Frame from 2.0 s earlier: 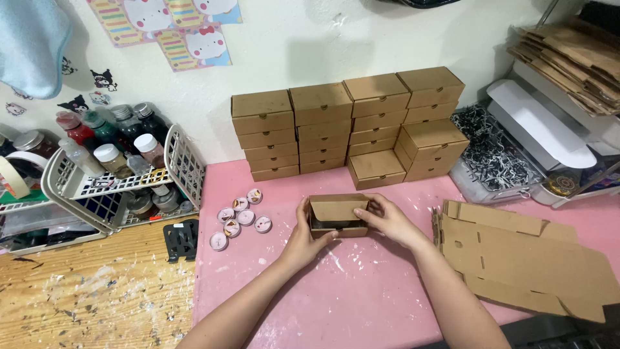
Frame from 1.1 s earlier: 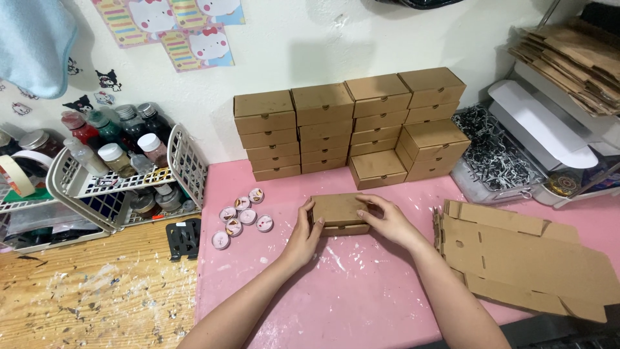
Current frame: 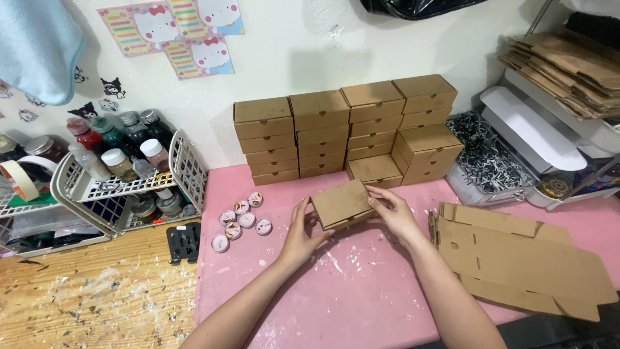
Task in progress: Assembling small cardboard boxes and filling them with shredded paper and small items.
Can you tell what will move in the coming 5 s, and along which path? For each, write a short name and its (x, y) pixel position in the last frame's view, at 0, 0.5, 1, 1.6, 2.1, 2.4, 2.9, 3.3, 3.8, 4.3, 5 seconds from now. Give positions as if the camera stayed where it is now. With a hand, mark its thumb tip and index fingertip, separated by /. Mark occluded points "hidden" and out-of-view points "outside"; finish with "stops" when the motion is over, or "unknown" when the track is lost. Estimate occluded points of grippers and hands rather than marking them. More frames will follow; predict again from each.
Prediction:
small brown cardboard box: (342, 205) (325, 197) (326, 180) (317, 177) stops
foldable brown cardboard box: (516, 261) (516, 261) (516, 261) (516, 261) (511, 257) (511, 252) (369, 184) (349, 208) (346, 228) (344, 230) (347, 241)
left hand: (332, 233)/(307, 195) (316, 219)/(308, 196) (308, 200)/(313, 182) (402, 237)/(398, 223) (419, 253)/(424, 229) (425, 257)/(428, 241) (353, 224)/(329, 189) (336, 259)/(328, 216) (328, 253)/(319, 228) (323, 243)/(317, 223) (334, 263)/(328, 232)
right hand: (370, 200)/(367, 186) (350, 220)/(348, 200) (351, 217)/(355, 186) (426, 218)/(449, 215) (430, 218)/(435, 218) (452, 214)/(453, 209) (371, 244)/(360, 230) (347, 274)/(341, 267) (388, 243)/(377, 210) (368, 250)/(366, 226) (356, 264)/(357, 227)

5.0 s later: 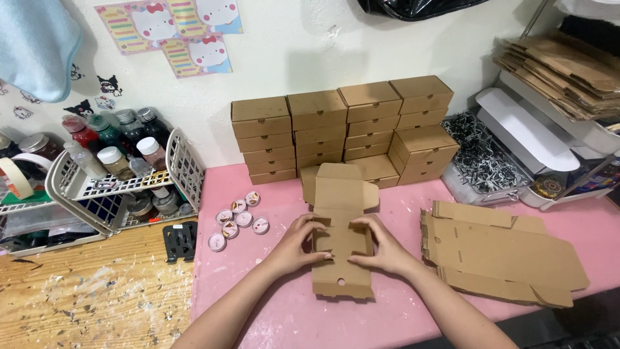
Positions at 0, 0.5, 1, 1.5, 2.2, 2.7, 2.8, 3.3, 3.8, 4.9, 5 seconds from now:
foldable brown cardboard box: (342, 238) (344, 240) (344, 239) (343, 234) (345, 235) (356, 236) (364, 235) (362, 228) stops
clump of black and white shredded paper: hidden hidden hidden hidden hidden hidden hidden (476, 171) (475, 169) (390, 144) (376, 151)
left hand: (329, 259)/(324, 229) (316, 306)/(326, 218) (329, 289)/(330, 223) (331, 260)/(325, 248) (330, 256)/(327, 252) (340, 249)/(335, 226) (360, 246)/(354, 226) (462, 187)/(463, 159) (472, 165)/(470, 153) (383, 140)/(392, 134) (372, 144)/(380, 142)
right hand: (351, 260)/(352, 223) (351, 265)/(354, 216) (361, 238)/(354, 218) (356, 247)/(358, 241) (354, 264)/(365, 257) (476, 168)/(494, 153) (483, 165)/(509, 144) (487, 162)/(490, 154) (476, 184)/(482, 159) (508, 169)/(509, 166) (503, 163)/(518, 155)

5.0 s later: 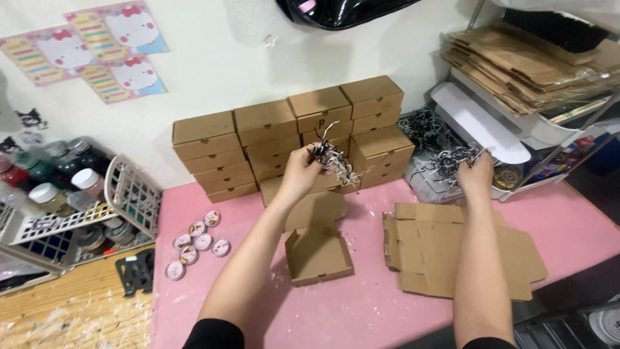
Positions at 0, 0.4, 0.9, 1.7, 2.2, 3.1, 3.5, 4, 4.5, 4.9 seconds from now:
clump of black and white shredded paper: (333, 161) (324, 203) (320, 246) (327, 258) (326, 259) (323, 259) (323, 259) (323, 259) hidden hidden
tuft of mostly white shredded paper: hidden hidden hidden hidden (430, 173) (391, 145) (323, 204) (311, 258) (320, 257) (319, 258)
left hand: (324, 158)/(332, 155) (311, 204)/(319, 198) (307, 254)/(312, 240) (307, 259)/(312, 245) (410, 191)/(408, 173) (370, 140)/(378, 137) (315, 189)/(324, 185) (297, 257)/(305, 239) (321, 275)/(319, 268) (320, 274)/(318, 265)
right hand: (464, 160)/(478, 151) (364, 212)/(361, 173) (326, 256)/(315, 228) (377, 211)/(367, 198) (436, 165)/(436, 158) (453, 168)/(459, 157) (408, 187)/(421, 152) (332, 252)/(323, 238) (429, 173)/(425, 170) (433, 180)/(436, 175)

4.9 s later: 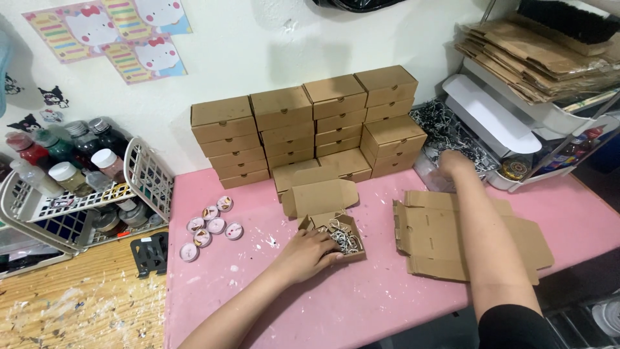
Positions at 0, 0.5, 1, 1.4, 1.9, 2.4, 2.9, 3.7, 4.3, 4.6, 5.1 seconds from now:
tuft of mostly white shredded paper: (341, 238) (337, 241) (336, 246) (336, 245) (331, 250) (308, 256) stops
small clear plastic bag: hidden (441, 160) (443, 162) (458, 147) (469, 135) (324, 203) (303, 240) (288, 241) (281, 246) (275, 244) (269, 216)
left hand: (338, 257)/(335, 249) (339, 258)/(335, 250) (342, 261)/(335, 247) (342, 260)/(335, 245) (339, 255)/(339, 227) (303, 213)/(308, 219) (301, 230)/(301, 210) (287, 215)/(283, 203) (282, 219)/(278, 208) (281, 224)/(281, 210) (249, 203)/(248, 203)
right hand: (442, 173)/(445, 168) (448, 156)/(448, 150) (451, 158)/(455, 156) (479, 137)/(476, 133) (489, 133)/(512, 121) (347, 198)/(343, 189) (320, 225)/(324, 206) (300, 215)/(300, 202) (292, 225)/(292, 212) (295, 228)/(292, 223) (282, 229)/(276, 214)

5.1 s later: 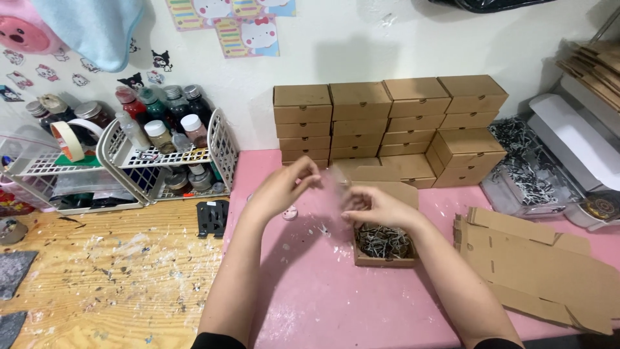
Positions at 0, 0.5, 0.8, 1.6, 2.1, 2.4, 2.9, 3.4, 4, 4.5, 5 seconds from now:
small clear plastic bag: (334, 199) (306, 157) (304, 163) (392, 215) (393, 213) (403, 214) (420, 187) (419, 226) (408, 224) (403, 211) (403, 211)
small round pink tin: (290, 213) (294, 209) (309, 213) (382, 201) (376, 218) (377, 227) (411, 197) (409, 231) (404, 232) (405, 218) (405, 218)
left hand: (320, 182)/(317, 182) (300, 163)/(295, 155) (299, 163)/(295, 161) (362, 225)/(367, 223) (364, 225)/(367, 221) (365, 218)/(368, 215) (363, 201)/(358, 196) (361, 223)/(356, 193) (370, 268)/(358, 213) stops
right hand: (345, 213)/(339, 199) (295, 223)/(304, 202) (312, 226)/(312, 209) (387, 215)/(383, 193) (383, 219)/(374, 210) (380, 220)/(374, 200) (402, 197)/(400, 186) (396, 227)/(392, 220) (394, 234)/(402, 214) (399, 231)/(393, 223) (405, 223)/(403, 219)

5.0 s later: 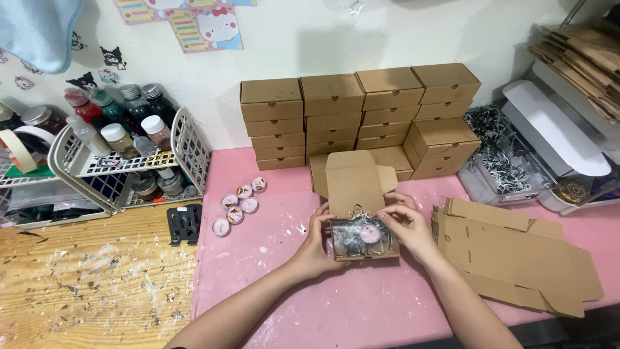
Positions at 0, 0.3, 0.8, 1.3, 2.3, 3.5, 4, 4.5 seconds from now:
foldable brown cardboard box: (363, 231) (365, 233) (355, 216) (350, 217) (349, 218) (389, 154) stops
flat cardboard box blank: (515, 256) (515, 256) (515, 256) (515, 256) (515, 256) (515, 256) (515, 256) (533, 259)
left hand: (350, 266)/(333, 213) (351, 263)/(332, 214) (341, 239)/(323, 201) (336, 236)/(319, 199) (329, 224)/(328, 209) (379, 168)/(364, 146) (432, 231)/(433, 214) (445, 259)/(445, 250)
right hand: (383, 218)/(380, 214) (383, 212)/(402, 187) (380, 225)/(379, 200) (384, 212)/(374, 204) (371, 223)/(370, 206) (432, 160)/(435, 135) (436, 211)/(454, 223) (468, 208)/(474, 207)

